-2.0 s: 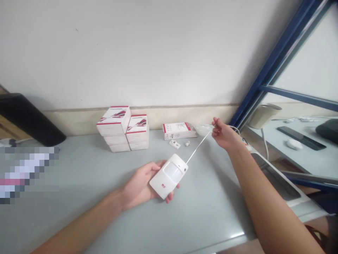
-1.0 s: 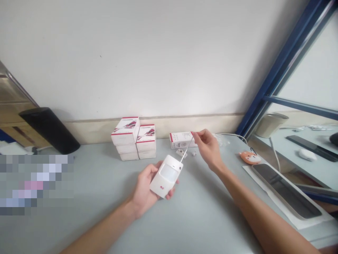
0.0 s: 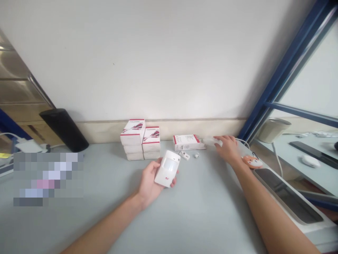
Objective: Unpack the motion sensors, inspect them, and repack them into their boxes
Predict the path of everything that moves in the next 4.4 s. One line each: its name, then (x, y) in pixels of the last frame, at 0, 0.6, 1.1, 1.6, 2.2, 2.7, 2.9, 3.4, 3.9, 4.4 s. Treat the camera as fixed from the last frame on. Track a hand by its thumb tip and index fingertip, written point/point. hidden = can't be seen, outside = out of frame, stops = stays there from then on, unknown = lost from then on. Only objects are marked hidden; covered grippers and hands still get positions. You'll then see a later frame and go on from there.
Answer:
white motion sensor: (167, 169) (166, 166) (166, 165) (165, 166) (167, 166) (169, 166) (168, 165) (169, 165) (167, 162) (169, 160)
clear plastic bag: (212, 142) (182, 145) (183, 144) (180, 147) (179, 147) (180, 143) (179, 143) (176, 142) (178, 144) (171, 147)
left hand: (163, 165)/(170, 163) (160, 164)/(167, 157) (160, 164)/(166, 155) (160, 163)/(169, 154) (161, 163)/(174, 158) (163, 161)/(168, 149) (162, 159)/(167, 148) (166, 160)/(166, 153) (164, 157)/(164, 155) (163, 158)/(164, 157)
right hand: (217, 143)/(214, 138) (190, 147)/(182, 144) (192, 146)/(184, 139) (191, 149)/(180, 145) (191, 149)/(179, 147) (186, 160)/(174, 151) (184, 158)/(173, 150) (179, 157)/(172, 154) (183, 156)/(177, 158) (175, 157)/(173, 156)

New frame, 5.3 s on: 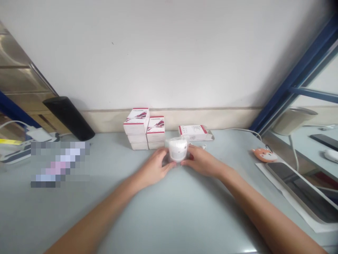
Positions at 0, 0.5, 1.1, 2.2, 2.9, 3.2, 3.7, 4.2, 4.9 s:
white motion sensor: (178, 150) (176, 150) (168, 141) (173, 145) (173, 151) (183, 147) (174, 143) (175, 149) (229, 120)
clear plastic bag: (177, 147) (177, 150) (174, 142) (175, 143) (175, 150) (183, 147) (176, 143) (175, 149) (230, 119)
red and white detector box: (193, 132) (193, 132) (193, 132) (193, 132) (193, 132) (193, 132) (193, 132) (193, 132) (199, 125)
left hand: (177, 163)/(178, 149) (178, 159)/(172, 141) (162, 140)/(160, 134) (169, 152)/(166, 138) (165, 145)/(176, 146) (179, 160)/(183, 146) (158, 139)/(168, 158) (164, 125)/(172, 145) (201, 134)/(199, 120)
right hand: (183, 163)/(181, 159) (184, 163)/(181, 159) (190, 137)/(185, 131) (188, 143)/(188, 142) (189, 137)/(196, 148) (190, 146)/(194, 149) (189, 138)/(193, 148) (183, 164)/(174, 133) (216, 124)/(222, 114)

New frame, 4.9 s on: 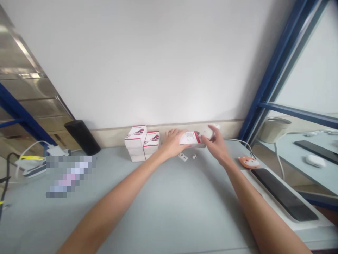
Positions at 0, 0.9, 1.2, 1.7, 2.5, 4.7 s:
white motion sensor: (212, 133) (174, 143) (172, 145) (167, 152) hidden hidden
clear plastic bag: (213, 132) (175, 140) (173, 143) (167, 151) hidden hidden
red and white detector box: (186, 138) (170, 164) (168, 164) (169, 167) (168, 168) (170, 164)
white mounting bracket: (183, 157) hidden hidden hidden hidden (154, 169)
left hand: (190, 146)/(188, 133) (175, 179)/(165, 151) (176, 180)/(162, 147) (176, 178)/(165, 150) (173, 170)/(170, 161) (170, 176)/(168, 171)
right hand: (202, 137)/(207, 127) (178, 154)/(184, 133) (177, 157)/(180, 138) (176, 156)/(170, 158) unknown

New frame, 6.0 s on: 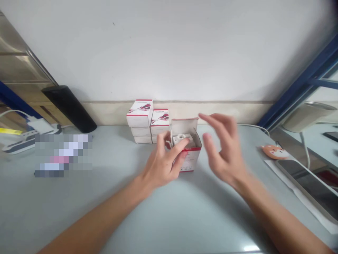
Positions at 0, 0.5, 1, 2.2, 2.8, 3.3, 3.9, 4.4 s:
red and white detector box: (186, 155) (188, 154) (186, 153) (185, 154) (186, 155) (184, 157) (183, 153) (183, 121)
small white ball joint: hidden (215, 136) (189, 139) hidden hidden hidden hidden hidden
left hand: (181, 153)/(189, 142) (182, 153)/(189, 143) (182, 154)/(189, 143) (182, 150)/(184, 139) (184, 154)/(186, 144) (183, 153)/(181, 135) (178, 147)/(179, 138) (147, 127)/(141, 120)
right hand: (209, 135)/(200, 120) (213, 135)/(210, 132) (195, 146)/(190, 142) (196, 140)/(194, 127) (196, 142)/(190, 134) (195, 139)/(187, 138) (187, 148)/(182, 137) (189, 142)/(197, 121)

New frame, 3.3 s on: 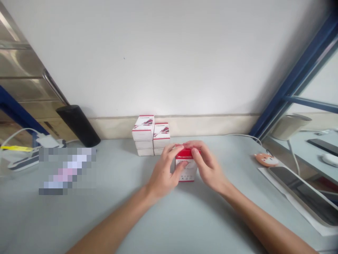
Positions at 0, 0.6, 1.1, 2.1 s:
red and white detector box: (186, 166) (184, 163) (183, 134) (163, 125)
left hand: (184, 163)/(182, 147) (180, 157)/(180, 149) (152, 140)/(147, 134) (145, 133)/(140, 127)
right hand: (195, 149)/(187, 149) (188, 157)/(183, 148) (189, 153)/(195, 134) (184, 147)/(179, 135)

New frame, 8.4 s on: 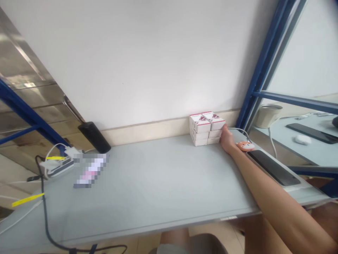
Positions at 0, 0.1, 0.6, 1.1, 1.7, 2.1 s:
right hand: (224, 123)/(213, 125) (224, 123)/(213, 125) (224, 123)/(213, 125) (216, 126)/(220, 116) (199, 133)/(198, 123) (200, 132)/(199, 124)

